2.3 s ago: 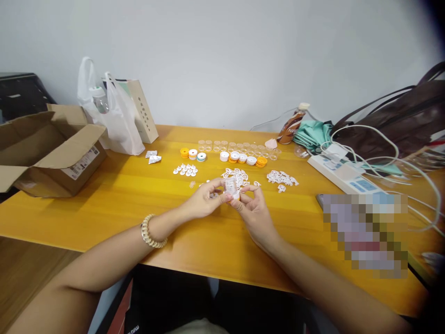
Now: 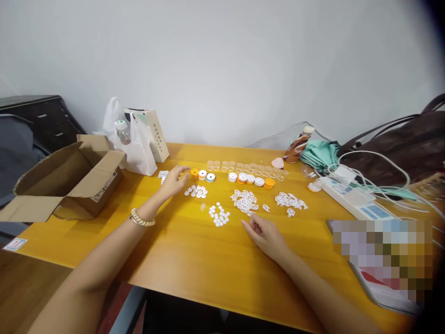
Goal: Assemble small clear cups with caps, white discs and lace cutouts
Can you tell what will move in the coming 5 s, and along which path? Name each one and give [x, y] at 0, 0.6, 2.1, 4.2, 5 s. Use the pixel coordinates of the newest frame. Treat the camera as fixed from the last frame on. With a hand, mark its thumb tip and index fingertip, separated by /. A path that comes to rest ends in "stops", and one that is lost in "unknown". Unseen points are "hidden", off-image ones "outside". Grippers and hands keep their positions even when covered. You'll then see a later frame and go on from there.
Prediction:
left hand: [188, 174]/[191, 170] [187, 224]/[185, 203] [189, 194]/[187, 195] [240, 221]/[246, 212] [199, 195]/[201, 196]
right hand: [244, 223]/[255, 231] [257, 218]/[267, 231] unknown

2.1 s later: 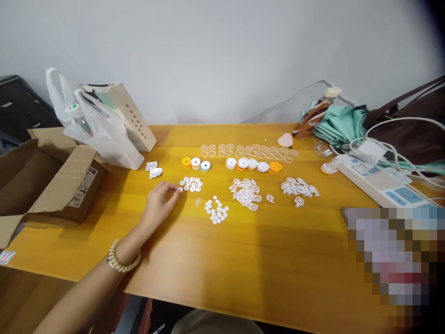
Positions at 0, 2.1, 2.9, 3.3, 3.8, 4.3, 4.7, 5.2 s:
left hand: [179, 191]/[178, 192] [239, 224]/[246, 212] [190, 193]/[192, 193] [194, 204]/[195, 204] [196, 205]/[198, 205] [197, 206]/[200, 205] [197, 207]/[198, 206] [195, 205]/[195, 206]

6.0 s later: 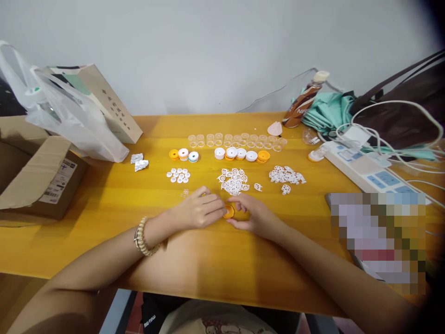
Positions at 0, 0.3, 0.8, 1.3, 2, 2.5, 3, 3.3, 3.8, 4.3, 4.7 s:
left hand: [220, 213]/[223, 212] [222, 212]/[224, 211] [221, 212]/[225, 211] [217, 219]/[225, 212] [216, 218]/[223, 210] [217, 219]/[225, 210] [217, 219]/[226, 211] [216, 219]/[225, 211] [210, 213]/[218, 204] [197, 199]/[201, 200] [199, 200]/[202, 198]
right hand: [230, 218]/[228, 204] [230, 217]/[228, 209] [230, 217]/[227, 208] [229, 217]/[224, 207] [229, 215]/[226, 210] [229, 215]/[226, 211] [230, 215]/[226, 213] [230, 215]/[228, 216] [230, 215]/[227, 216] [230, 215]/[227, 209] [230, 215]/[227, 209]

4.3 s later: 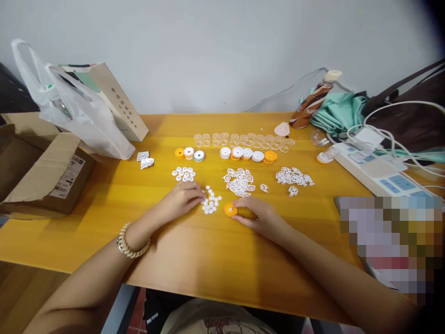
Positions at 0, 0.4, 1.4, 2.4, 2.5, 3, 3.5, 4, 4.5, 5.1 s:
small white disc: hidden [207, 195] [228, 212] stops
left hand: [203, 198]/[207, 199] [206, 199]/[208, 198] [225, 209]/[228, 211] [220, 224]/[232, 215] [220, 225]/[231, 214] [217, 224]/[230, 217] [220, 213]/[229, 207] [222, 196]/[220, 198] [235, 205]/[235, 204] [235, 226]/[232, 204]
right hand: [237, 215]/[233, 209] [236, 215]/[233, 209] [236, 219]/[233, 211] [236, 217]/[233, 209] [236, 218]/[233, 210] [236, 217]/[229, 213] [236, 217]/[229, 210] [234, 220]/[230, 209] [240, 210]/[238, 203] [246, 210]/[241, 211]

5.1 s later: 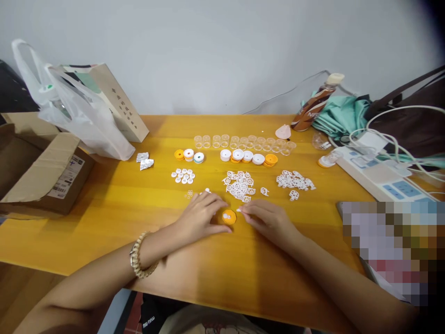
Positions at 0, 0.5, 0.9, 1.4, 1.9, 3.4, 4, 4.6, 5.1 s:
orange round cap: [229, 217] [229, 218] [229, 218] [229, 218] [236, 223] [236, 210] [236, 207] stops
small white disc: [238, 211] [232, 219] [232, 219] [233, 219] [238, 226] [238, 209] [238, 208] [240, 205] [242, 206]
left hand: [233, 230]/[231, 208] [230, 225]/[232, 211] [230, 225]/[232, 211] [228, 224]/[236, 208] [230, 226]/[240, 211] [235, 215]/[231, 212] [236, 211]/[232, 210] stops
right hand: [245, 214]/[240, 215] [242, 225]/[232, 223] [242, 226]/[232, 224] [242, 215]/[238, 211] [237, 216]/[238, 212] [238, 210]/[244, 211] [237, 209]/[245, 209] [238, 208]/[237, 197] [240, 206]/[238, 198]

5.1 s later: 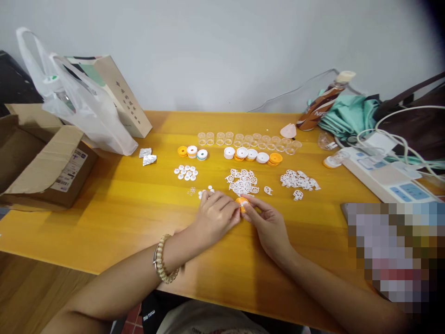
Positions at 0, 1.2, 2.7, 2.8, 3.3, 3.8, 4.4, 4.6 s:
left hand: [239, 209]/[238, 209] [235, 218]/[240, 217] [239, 214]/[241, 207] [238, 215]/[241, 207] [238, 213]/[238, 201] [237, 208]/[237, 206] stops
right hand: [244, 204]/[241, 196] [245, 206]/[242, 198] [248, 203]/[246, 196] [249, 202]/[247, 198] [245, 210]/[240, 195] [241, 212]/[243, 201] [240, 214]/[244, 206] [240, 213]/[244, 205]

